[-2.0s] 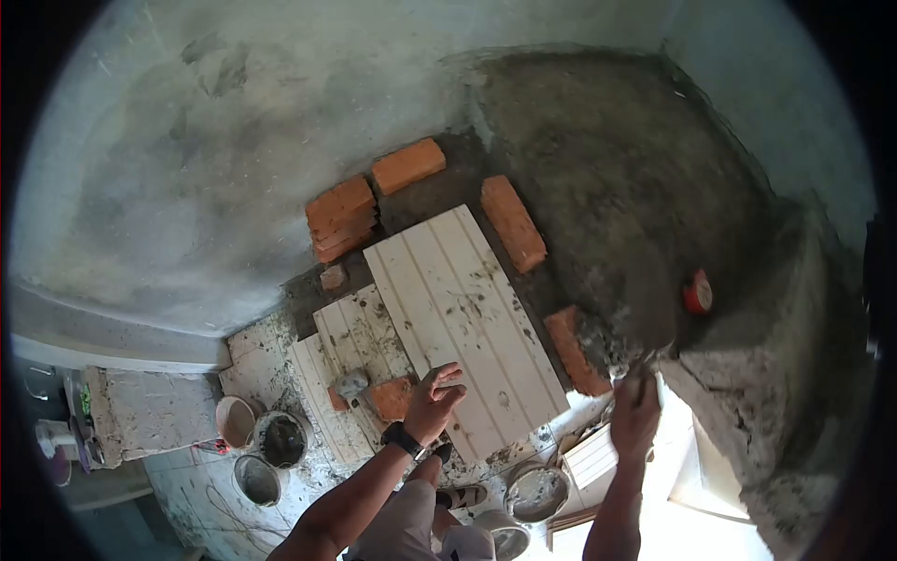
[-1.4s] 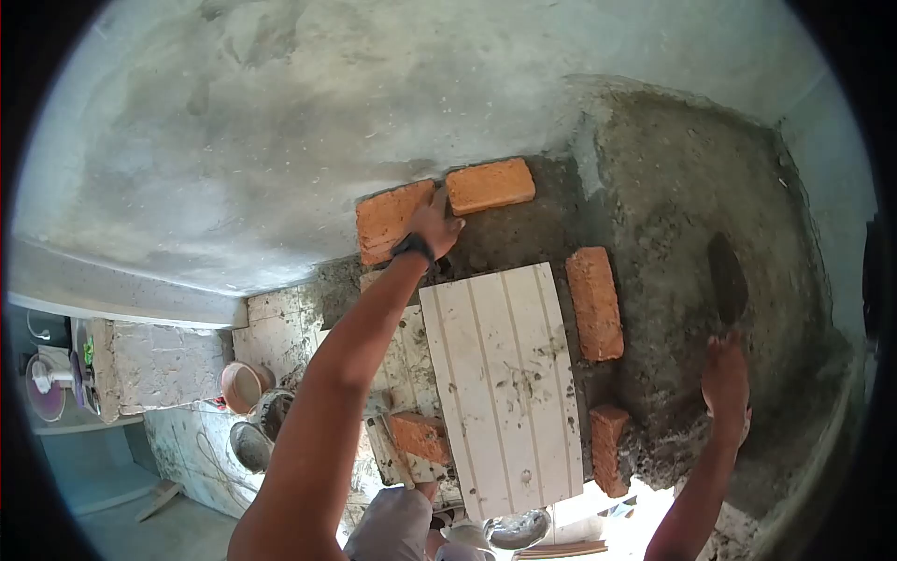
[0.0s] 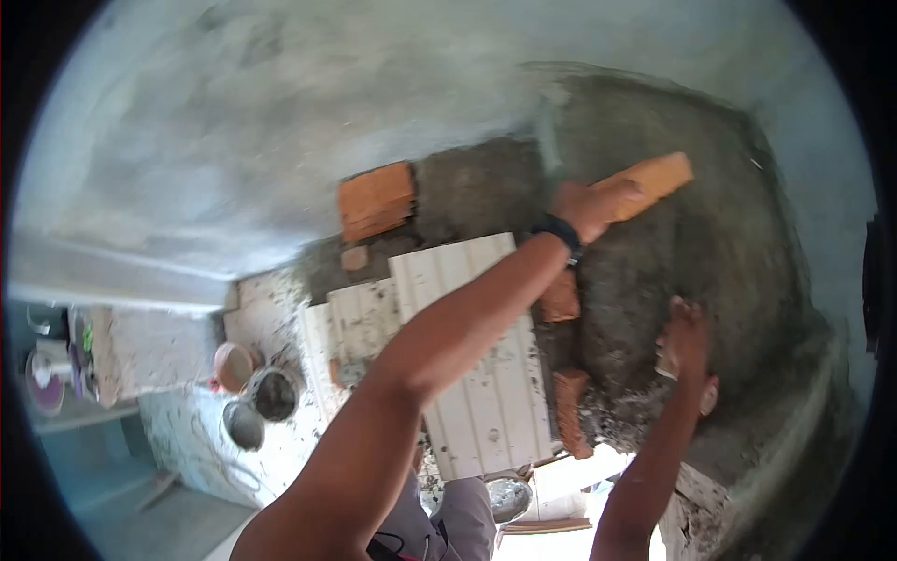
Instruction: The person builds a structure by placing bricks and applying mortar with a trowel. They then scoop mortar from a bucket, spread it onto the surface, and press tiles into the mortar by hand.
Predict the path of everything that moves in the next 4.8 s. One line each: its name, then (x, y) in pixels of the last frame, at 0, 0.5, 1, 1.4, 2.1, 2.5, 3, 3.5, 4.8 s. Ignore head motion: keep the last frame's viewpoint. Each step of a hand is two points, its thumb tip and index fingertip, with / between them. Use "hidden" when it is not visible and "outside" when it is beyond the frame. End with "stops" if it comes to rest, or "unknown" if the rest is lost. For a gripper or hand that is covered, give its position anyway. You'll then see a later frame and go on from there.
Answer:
steel trowel with wooden handle: (690, 266) (722, 247) (682, 197) hidden (638, 211) (736, 192) (665, 241) (618, 301) (593, 291)
flat orange brick: (639, 188) (621, 188) (622, 180) (622, 183) (652, 181) stops
small orange brick fragment: hidden hidden hidden hidden (607, 196) (583, 193) (536, 345) (568, 354) (569, 341)
left hand: (637, 191)/(609, 194) (610, 139)/(604, 170) (557, 131)/(594, 155) (555, 132)/(572, 161) (564, 136)/(580, 152) (589, 177)/(560, 167) (528, 318)/(538, 318) (550, 350)/(551, 346) (567, 346)/(565, 357)
right hand: (672, 307)/(672, 313) (678, 302)/(681, 293) (666, 227)/(689, 219) (777, 173)/(787, 164) (633, 264)/(652, 253) (697, 278)/(695, 290) (637, 309)/(640, 316) (577, 371)/(594, 367) (577, 357)/(596, 349)

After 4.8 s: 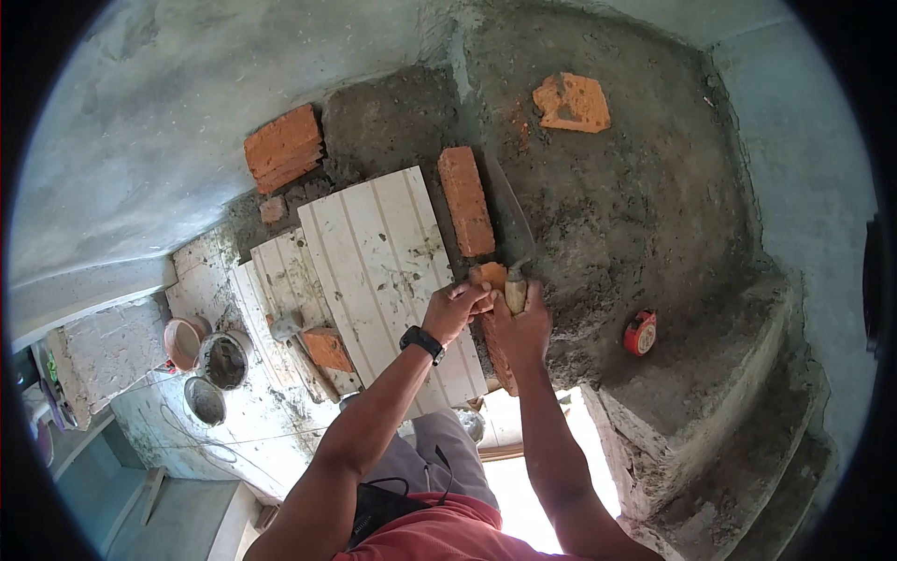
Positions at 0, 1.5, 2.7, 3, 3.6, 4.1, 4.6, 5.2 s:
steel trowel with wooden handle: (510, 224) (531, 311) (515, 294) (518, 288) (519, 287) (517, 288) (542, 300) (574, 346)
left hand: (485, 284)/(486, 294) (492, 285)/(487, 273) (488, 285)/(475, 270) (490, 283)/(480, 270) (488, 284)/(478, 269) (488, 286)/(483, 272) stops
right hand: (496, 295)/(518, 286) (501, 372)/(521, 358) (491, 358)/(506, 349) (494, 352)/(507, 349) (492, 355)/(507, 348) (487, 355)/(504, 342) (504, 370)/(511, 363) (554, 387)/(531, 378)

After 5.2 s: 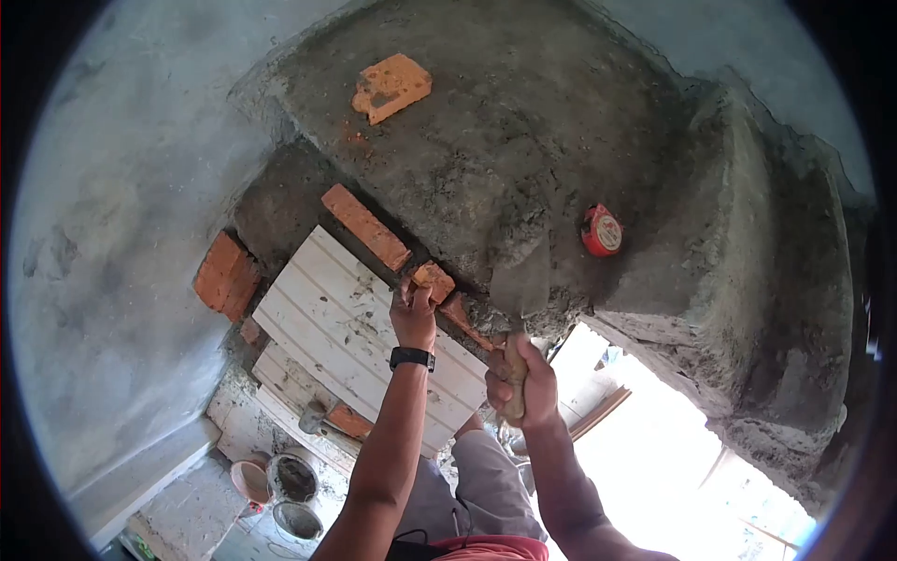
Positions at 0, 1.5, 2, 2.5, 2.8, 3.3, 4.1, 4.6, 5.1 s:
steel trowel with wooden handle: (520, 288) (467, 281) (542, 211) (532, 276) (512, 296) (471, 313) (452, 296) (474, 311) (521, 343)
left hand: (426, 283)/(417, 269) (434, 283)/(413, 266) (427, 295)/(410, 285) (450, 324)/(447, 308) (466, 322)/(446, 299) (472, 327)/(435, 300) (478, 328)/(438, 301) (485, 332)/(434, 305) (484, 333)/(472, 312)
right hand: (526, 339)/(498, 343) (493, 351)/(513, 339) (562, 246)/(535, 258) (551, 365)/(541, 362) (553, 379)/(561, 343) (544, 359)/(531, 327) (529, 352)/(511, 318) (549, 353)/(529, 327) (573, 408)/(569, 371)

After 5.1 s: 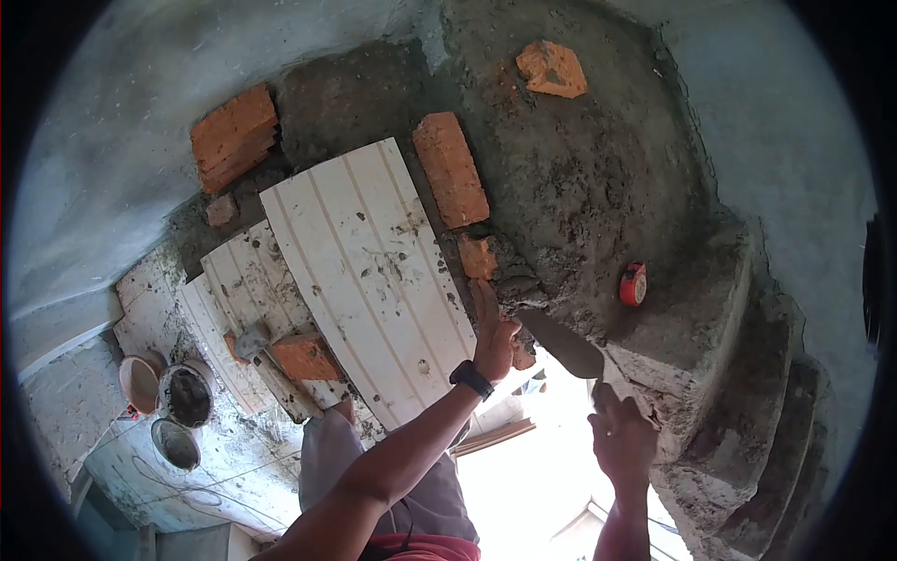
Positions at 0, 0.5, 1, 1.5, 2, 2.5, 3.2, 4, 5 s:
steel trowel with wooden handle: (566, 348) (563, 314) (558, 308) (616, 286) (553, 309) (596, 289) (554, 220) (544, 237) (519, 232)
left hand: (504, 325)/(493, 300) (509, 321)/(513, 312) (513, 326)/(502, 296) (516, 328)/(489, 288) (511, 321)/(507, 308) (509, 305)/(487, 270) (498, 232)/(463, 201) (456, 120)/(417, 95) (460, 128)/(411, 144)
right hand: (594, 417)/(603, 385) (601, 384)/(603, 356) (592, 376)/(595, 351) (600, 341)/(618, 317) (587, 384)/(594, 351) (598, 365)/(609, 337) (554, 297)/(566, 275) (538, 323)/(557, 293) (536, 315)/(545, 285)

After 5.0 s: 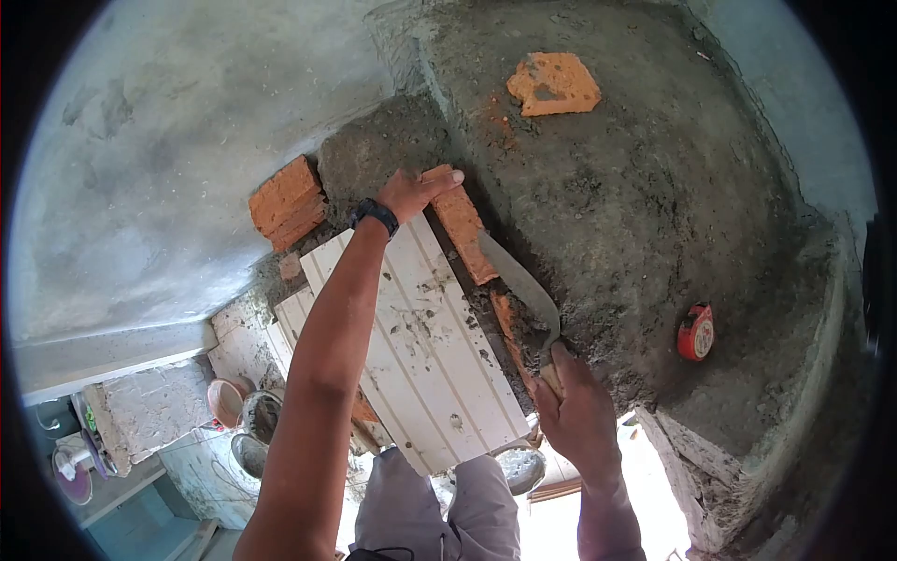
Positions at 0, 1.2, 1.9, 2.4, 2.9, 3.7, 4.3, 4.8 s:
steel trowel with wooden handle: (524, 288) (527, 212) (500, 221) (467, 224) (582, 293) (590, 407) (592, 397) (589, 389)
left hand: (462, 177)/(420, 202) (433, 161)/(438, 168) (437, 164)/(434, 172) (439, 162)/(439, 171) (438, 171)/(439, 164) (502, 333)/(519, 291) (500, 325)/(519, 286) (497, 336)/(513, 295)
right hand: (541, 383)/(559, 347) (472, 331)/(512, 296) (446, 328)/(484, 296) (439, 322)/(472, 296) (528, 390)/(554, 364) (540, 479)/(562, 462) (539, 470)/(559, 453) (541, 465)/(563, 445)

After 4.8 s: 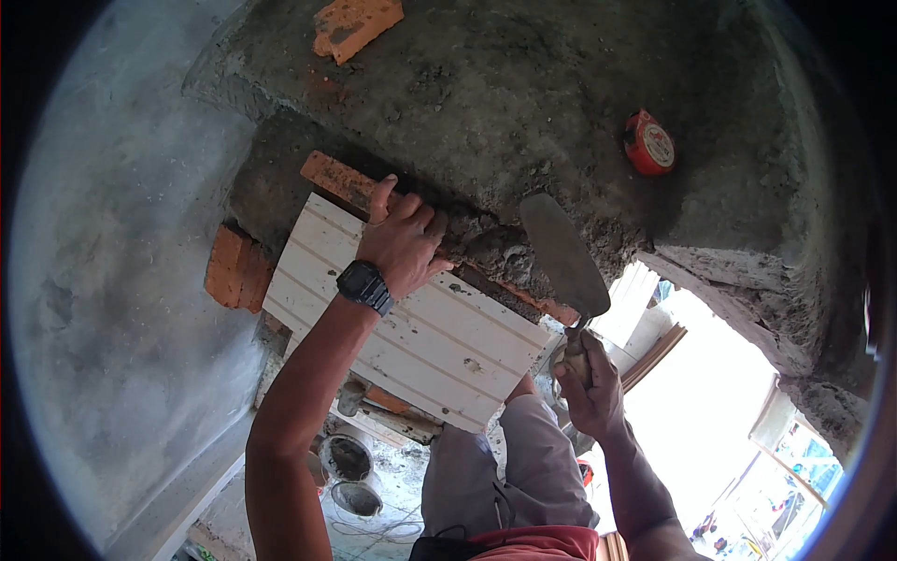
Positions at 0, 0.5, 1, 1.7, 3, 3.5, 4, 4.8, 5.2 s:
steel trowel with wooden handle: (566, 264) (503, 242) (477, 228) (631, 300) (582, 272) (565, 270) (543, 262) (526, 257) (595, 380)
left hand: (446, 265)/(436, 219) (457, 270)/(437, 218) (456, 268)/(423, 225) (483, 285)/(471, 241) (494, 284)/(472, 265) (491, 277)/(467, 263) (490, 275)/(466, 261) (494, 279)/(473, 263) (490, 282)/(465, 266)
right hand: (561, 369)/(575, 336) (546, 332)/(558, 291) (527, 311)/(539, 285) (589, 360)/(606, 343) (591, 347)/(609, 329) (581, 350)/(595, 326) (573, 348)/(587, 325) (558, 339)/(574, 316) (573, 433)/(583, 427)

